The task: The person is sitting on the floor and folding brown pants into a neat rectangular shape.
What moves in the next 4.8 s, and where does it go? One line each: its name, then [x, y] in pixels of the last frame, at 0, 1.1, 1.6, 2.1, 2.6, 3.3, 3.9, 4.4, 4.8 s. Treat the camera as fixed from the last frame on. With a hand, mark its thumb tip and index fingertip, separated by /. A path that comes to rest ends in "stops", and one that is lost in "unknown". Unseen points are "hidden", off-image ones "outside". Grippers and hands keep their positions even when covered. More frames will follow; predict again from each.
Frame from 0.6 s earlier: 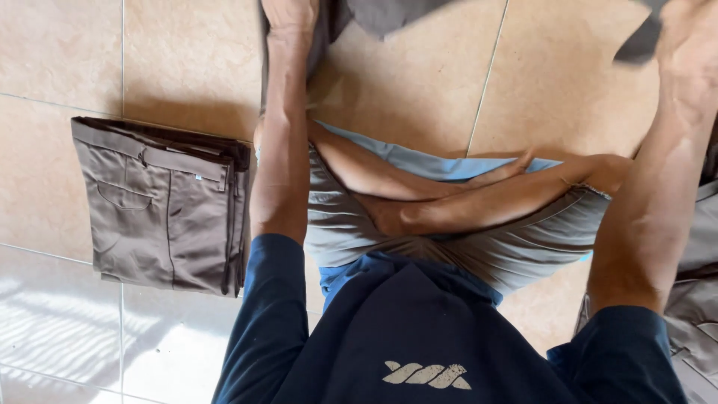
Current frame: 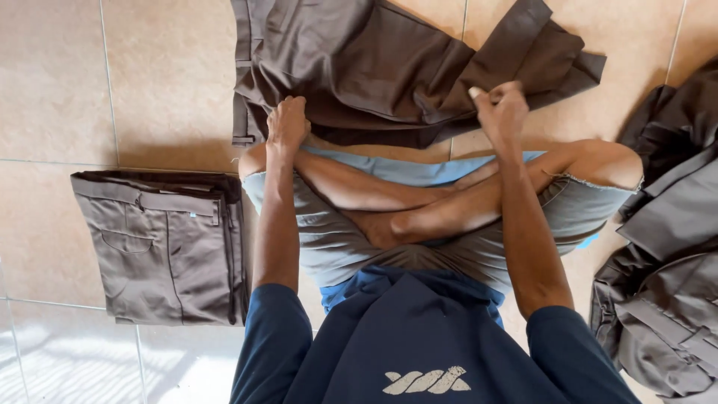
brown pants: [387, 67] [393, 67] [380, 75] [365, 65] [363, 65] [372, 60] [362, 62] [375, 68] [379, 65]
left hand: [303, 121]/[304, 108] [379, 92]/[348, 79] [347, 93]/[316, 90] [350, 96]/[310, 74] [295, 73]/[291, 88] [473, 116]/[480, 98] [399, 138]/[385, 100] [399, 136]/[381, 105] [398, 94]/[381, 70]
right hand: [478, 96]/[495, 98] [476, 105]/[459, 75] [475, 120]/[501, 119] [489, 93]/[515, 69] [468, 98]/[492, 63] [561, 49]/[517, 50] [541, 84]/[550, 81] [545, 91]/[556, 91] [551, 98]/[562, 89]

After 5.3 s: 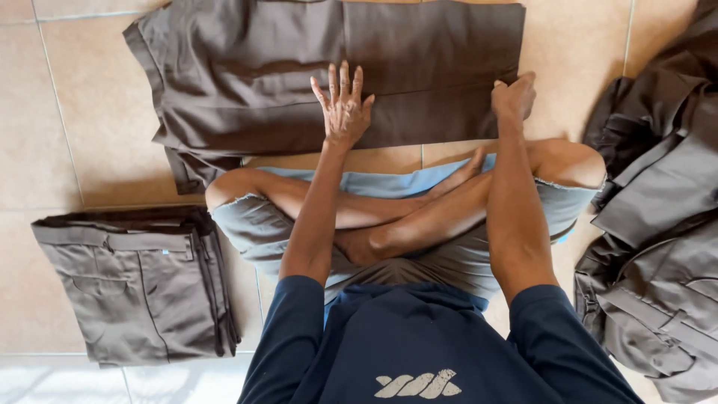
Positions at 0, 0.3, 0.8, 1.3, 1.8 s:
left hand: [371, 97]/[356, 66] [382, 102]/[361, 60] [376, 90]/[368, 68] [424, 93]/[408, 90] [419, 101]/[408, 94]
right hand: [503, 83]/[518, 80] [524, 79]/[538, 79] [514, 67]/[520, 62] [465, 82]/[478, 81] [477, 82]/[493, 83]

